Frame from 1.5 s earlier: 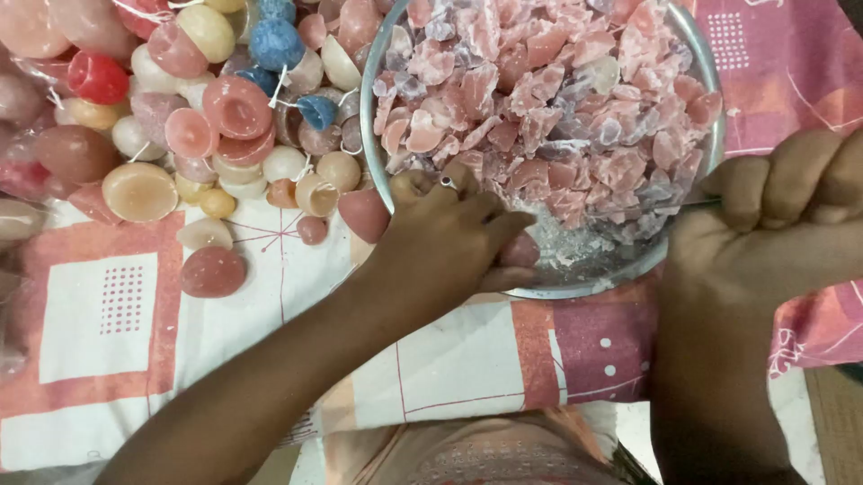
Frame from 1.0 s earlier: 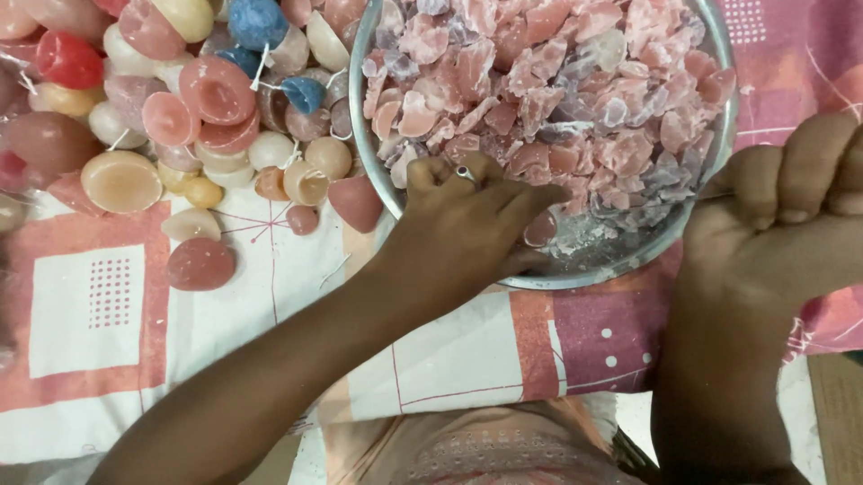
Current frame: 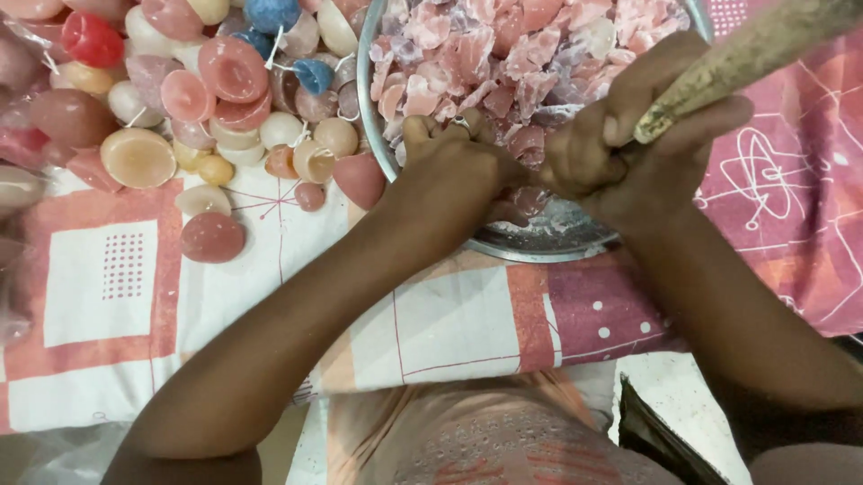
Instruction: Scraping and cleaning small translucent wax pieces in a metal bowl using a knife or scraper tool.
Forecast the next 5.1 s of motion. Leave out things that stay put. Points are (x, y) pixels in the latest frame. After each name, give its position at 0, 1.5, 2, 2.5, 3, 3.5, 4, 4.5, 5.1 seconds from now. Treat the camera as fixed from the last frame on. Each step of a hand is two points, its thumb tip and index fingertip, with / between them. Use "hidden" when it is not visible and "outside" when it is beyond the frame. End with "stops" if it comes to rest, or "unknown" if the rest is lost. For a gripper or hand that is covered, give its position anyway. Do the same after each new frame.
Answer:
knife with worn cream handle: (647, 128) (792, 97) (745, 128) (596, 115) (573, 111) (601, 84) (589, 89) (762, 209) (790, 211)
small dusky pink wax shell: (527, 201) (527, 178) (515, 184) (513, 194) (509, 196) (521, 187) (512, 182) (510, 185) (497, 172)
left hand: (512, 219)/(527, 184) (524, 202)/(537, 154) (519, 209)/(530, 162) (508, 215)/(512, 181) (511, 215)/(513, 188) (513, 214)/(519, 174) (506, 215)/(510, 177) (508, 208)/(515, 168) (497, 209)/(494, 149)
right hand: (755, 119)/(621, 146) outside/(727, 135) (862, 146)/(711, 123) (668, 114)/(579, 106) (601, 128)/(553, 107) (670, 77)/(583, 95) outside/(592, 77) outside/(779, 198) (856, 212)/(755, 253)

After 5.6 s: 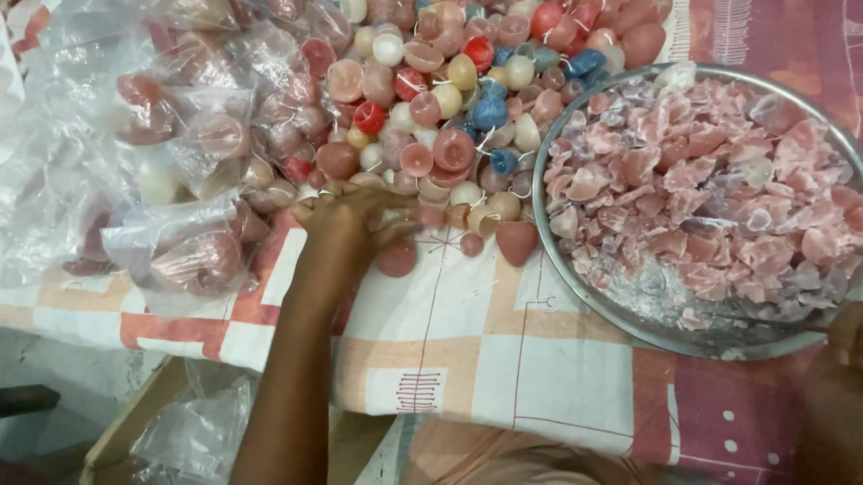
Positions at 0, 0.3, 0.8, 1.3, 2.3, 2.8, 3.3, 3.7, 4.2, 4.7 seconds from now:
knife with worn cream handle: outside (834, 343) (776, 322) (831, 334) (845, 276) (745, 234) (817, 222) outside outside outside
small dusky pink wax shell: (427, 217) (436, 249) stops
salmon pink wax cup: (453, 148) (453, 148) (450, 155) (613, 280) (637, 296) (636, 296) (634, 293) (644, 290) (636, 296) hidden
left hand: (416, 229)/(413, 203) (419, 242)/(421, 209) (455, 198)/(437, 175) (603, 273)/(611, 251) (614, 316)/(638, 286) (613, 317)/(628, 286) (607, 309)/(631, 285) (618, 319)/(625, 273) (630, 314)/(645, 276) (640, 299)/(666, 284)

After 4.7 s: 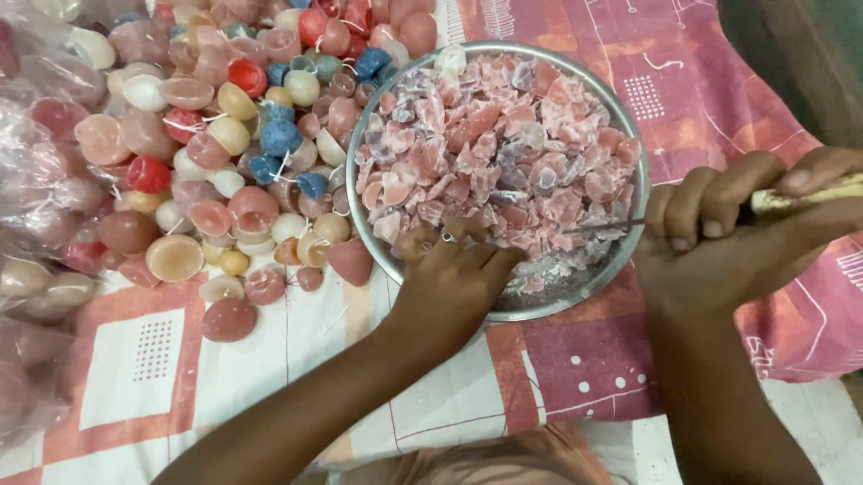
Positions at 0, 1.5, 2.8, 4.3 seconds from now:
knife with worn cream handle: (755, 203) (647, 252) (538, 198) (660, 206)
left hand: (498, 276)/(515, 256) (486, 286)/(491, 258) (478, 287)/(488, 258) (487, 298)/(496, 263)
right hand: outside/(730, 248) (777, 270)/(655, 249) (585, 172)/(547, 190) (753, 173)/(667, 181)

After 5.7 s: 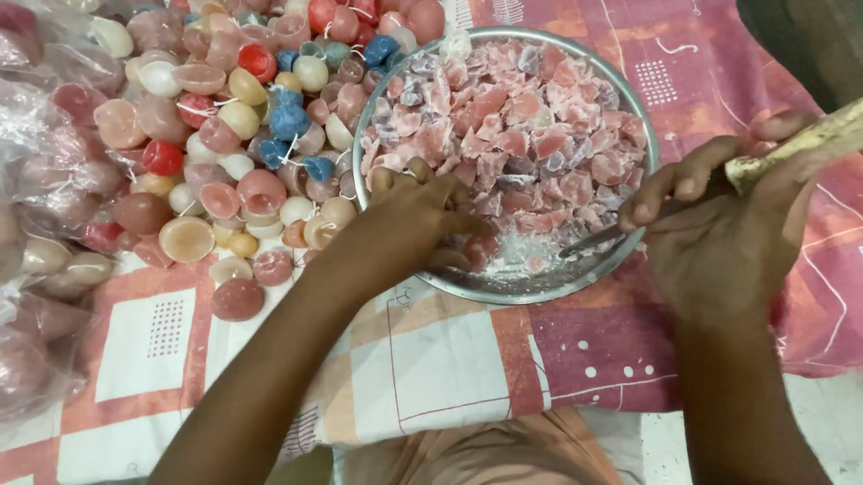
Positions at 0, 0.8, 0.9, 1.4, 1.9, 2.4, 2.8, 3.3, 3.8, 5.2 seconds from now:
knife with worn cream handle: (732, 172) (630, 190) (619, 195) (585, 168) (513, 189) (487, 182) (468, 177) (446, 171) (706, 164) (739, 195)
left hand: (464, 274)/(486, 238) (489, 266)/(474, 224) (484, 271)/(476, 229) (475, 266)/(470, 234) (465, 258)/(462, 225) (428, 205)/(431, 198) (408, 191)/(424, 199) (393, 152)/(434, 181) (545, 272)/(553, 242) (472, 271)/(477, 237)
right hand: (818, 168)/(750, 155) (727, 194)/(622, 196) (718, 201)/(623, 173) (670, 154)/(584, 166) (573, 170)/(514, 184) (492, 179)/(485, 187) (482, 184)/(473, 178) (491, 204)/(481, 176) (822, 106)/(785, 169) outside

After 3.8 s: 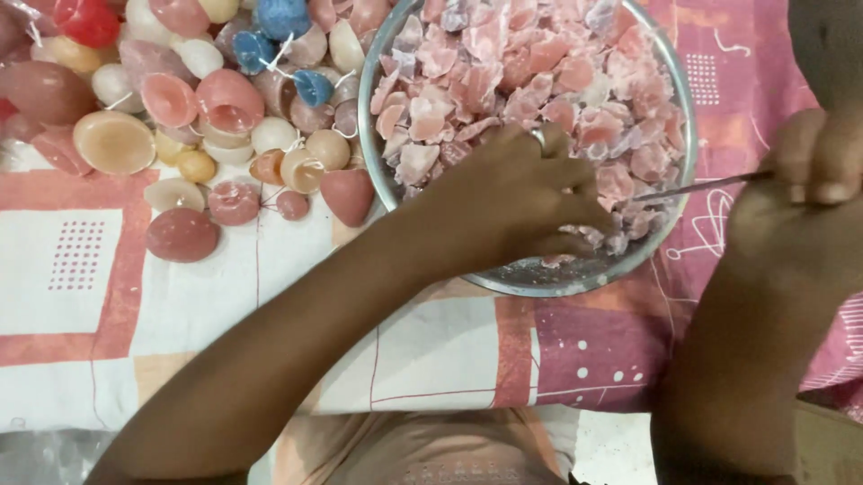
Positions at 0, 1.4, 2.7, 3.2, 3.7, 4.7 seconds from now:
knife with worn cream handle: (755, 176) (761, 212) (645, 175) (654, 179) (627, 168) (757, 201)
left hand: (597, 261)/(610, 230) (508, 243)/(520, 206) (500, 242)/(487, 186) (519, 217)/(518, 178) (519, 218)/(514, 194) (519, 251)/(537, 193)
right hand: outside/(834, 199) outside (614, 158)/(643, 148) (608, 157)/(645, 136) (586, 148)/(624, 132) (712, 171)/(787, 155)

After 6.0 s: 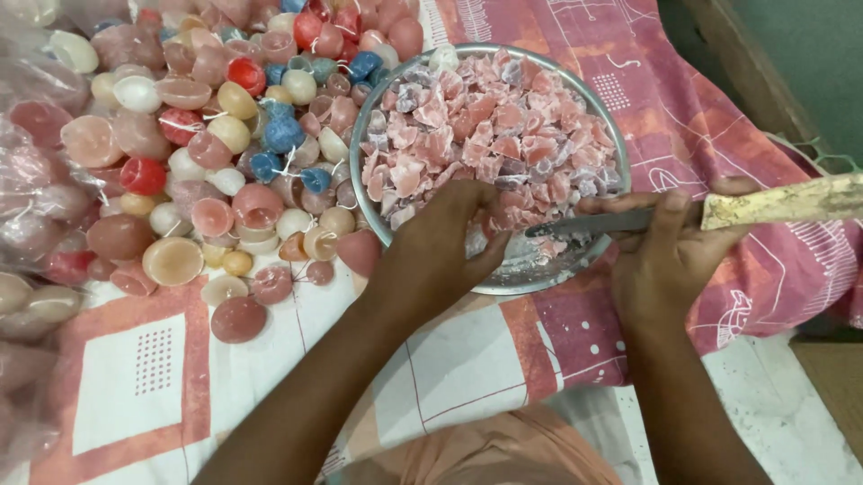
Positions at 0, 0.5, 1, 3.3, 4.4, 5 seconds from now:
knife with worn cream handle: (704, 212) (516, 162) (579, 77) (605, 219) (604, 203) (594, 137)
dark rose wax dome: (239, 319) (239, 319) (239, 319) (478, 267) (207, 356) (207, 356)
left hand: (502, 239)/(493, 209) (492, 216)/(471, 175) (453, 156)/(421, 103) (489, 296)/(491, 240) (440, 307)/(446, 266) (433, 283)/(436, 279)
right hand: (676, 189)/(714, 175) (484, 188)/(496, 148) (528, 113)/(545, 83) (750, 102)/(713, 145) (589, 187)/(600, 183) (587, 128)/(586, 119)

